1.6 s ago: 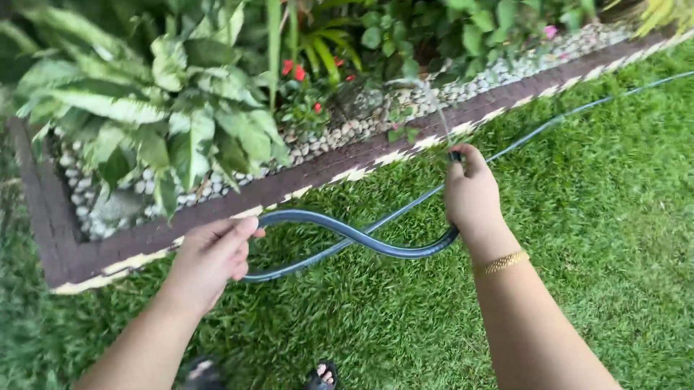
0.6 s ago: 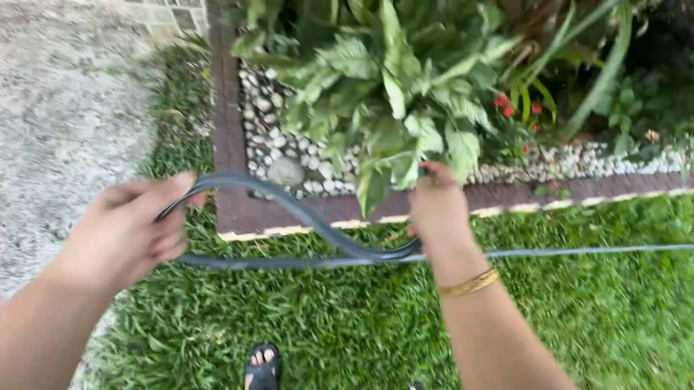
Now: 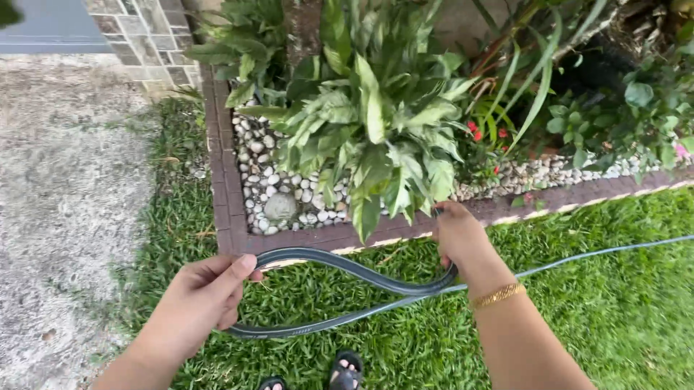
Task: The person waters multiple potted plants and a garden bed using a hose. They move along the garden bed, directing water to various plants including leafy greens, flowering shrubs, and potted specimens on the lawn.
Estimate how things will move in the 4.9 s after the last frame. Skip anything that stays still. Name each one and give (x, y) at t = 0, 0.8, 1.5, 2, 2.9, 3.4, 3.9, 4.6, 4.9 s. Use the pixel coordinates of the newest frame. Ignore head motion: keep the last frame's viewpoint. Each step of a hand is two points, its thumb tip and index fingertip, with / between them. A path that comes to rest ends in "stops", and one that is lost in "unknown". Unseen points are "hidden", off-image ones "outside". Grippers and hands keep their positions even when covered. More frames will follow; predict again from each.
blue-gray garden hose: (352, 268) (391, 226) (404, 232) (392, 229) (391, 227) (397, 229) (407, 229) (409, 221) (409, 223)
left hand: (249, 259)/(264, 279) (304, 228)/(303, 248) (333, 237)/(315, 260) (319, 228)/(302, 253) (319, 223)/(298, 246) (323, 229)/(304, 251) (332, 229)/(315, 254) (332, 223)/(318, 248) (331, 223)/(317, 250)
right hand: (449, 249)/(440, 248) (477, 200)/(468, 198) (473, 167)/(455, 161) (465, 165)/(449, 161) (463, 167)/(447, 161) (465, 167)/(448, 163) (470, 161)/(452, 160) (474, 159)/(455, 154) (475, 156)/(459, 152)

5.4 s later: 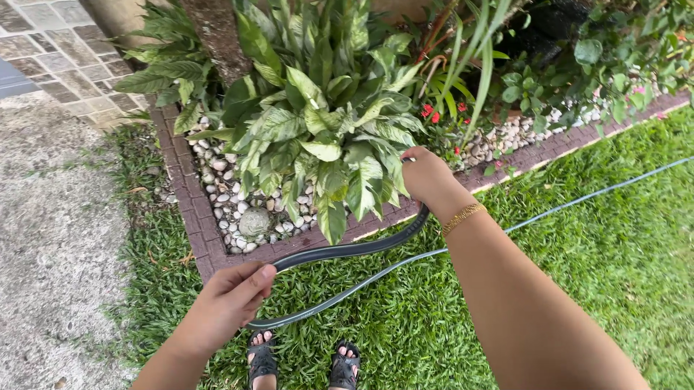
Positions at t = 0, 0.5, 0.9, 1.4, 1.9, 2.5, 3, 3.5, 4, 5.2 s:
blue-gray garden hose: (352, 249) (351, 248) (350, 247) (348, 247) (349, 245) (355, 235) (330, 243) (293, 235) (335, 208) (131, 180)
left hand: (271, 271)/(265, 297) (268, 268)/(264, 296) (267, 265)/(258, 294) (268, 267)/(260, 296) (267, 265)/(262, 294) (278, 248)/(276, 281) (265, 256)/(258, 269) (218, 220)/(223, 228) (230, 193)/(234, 202) (140, 172)/(138, 182)
right hand: (415, 167)/(401, 161) (413, 164)/(398, 159) (411, 164)/(396, 159) (410, 162)/(395, 160) (409, 160)/(395, 159) (403, 160)/(396, 150) (387, 174)/(389, 166) (374, 196)/(380, 168) (349, 164)/(349, 163) (166, 97)/(196, 100)

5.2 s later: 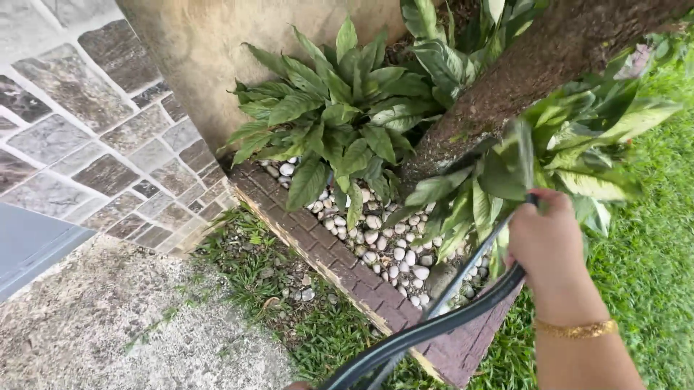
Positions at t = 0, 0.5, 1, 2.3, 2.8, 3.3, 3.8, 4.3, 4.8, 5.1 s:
blue-gray garden hose: (434, 327) (524, 323) (528, 282) (463, 288) (466, 275) (461, 269) (446, 235) (453, 227) (467, 226) (464, 222)
left hand: (357, 300)/(353, 311) (463, 349)/(448, 371) unknown
right hand: (528, 217)/(536, 201) (583, 191)/(572, 183) (617, 157)/(593, 151) (493, 150)/(470, 148) (481, 131)/(460, 134) (481, 120)/(461, 126) (468, 112)/(450, 111) (462, 119)/(441, 120) (470, 110)/(447, 117) (469, 112)/(446, 112)

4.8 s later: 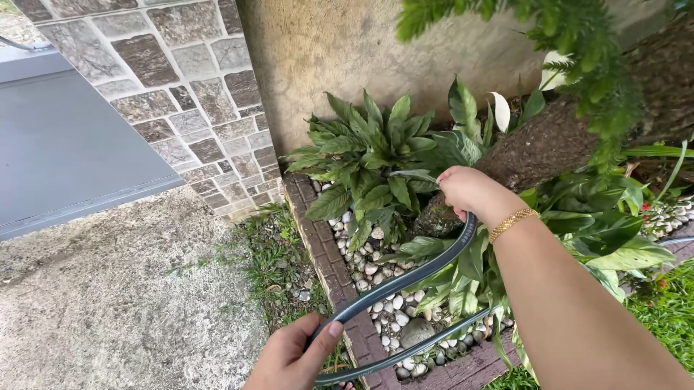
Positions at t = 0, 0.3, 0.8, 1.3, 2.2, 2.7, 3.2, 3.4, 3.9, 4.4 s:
blue-gray garden hose: (407, 280) (404, 275) (397, 254) (394, 251) (387, 246) stops
left hand: (340, 327)/(323, 353) (335, 320)/(317, 347) (322, 281)/(310, 307) (318, 272)/(312, 298) (304, 234)/(305, 272) (305, 240)/(307, 277) (303, 243)/(306, 281) stops
right hand: (456, 193)/(440, 193) (453, 194)/(438, 189) (454, 188)/(440, 187) (448, 185)/(439, 187) (447, 192)/(445, 191) (446, 194)/(443, 192) (443, 191)/(440, 190) stops

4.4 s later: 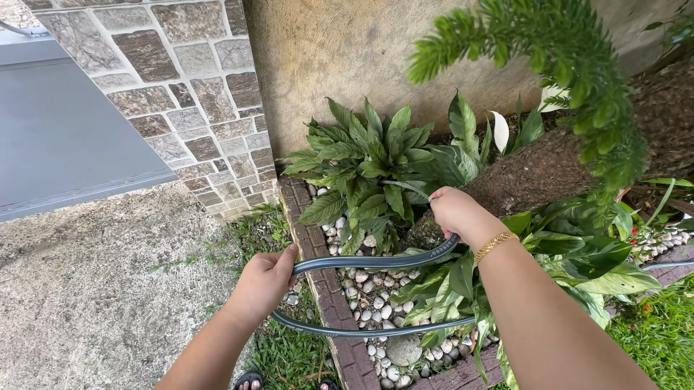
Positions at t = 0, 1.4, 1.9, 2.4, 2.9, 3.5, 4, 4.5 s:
blue-gray garden hose: (377, 262) (377, 265) (376, 266) (376, 267) (376, 268) (376, 270) (374, 276) (374, 281)
left hand: (295, 252)/(294, 289) (294, 250)/(289, 290) (294, 252)/(288, 293) (294, 253)/(288, 294) (296, 254)/(289, 294) (294, 258)/(288, 298) (293, 267)/(286, 310) (295, 271)/(287, 315)

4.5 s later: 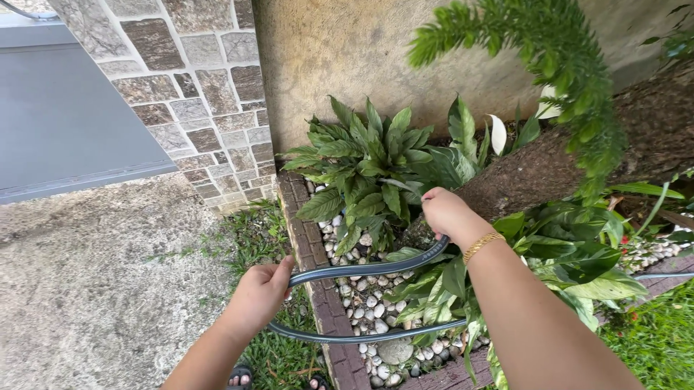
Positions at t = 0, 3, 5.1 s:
blue-gray garden hose: (371, 269) outside outside
left hand: (294, 256)/(284, 298) outside outside
right hand: (433, 205)/(424, 200) outside outside

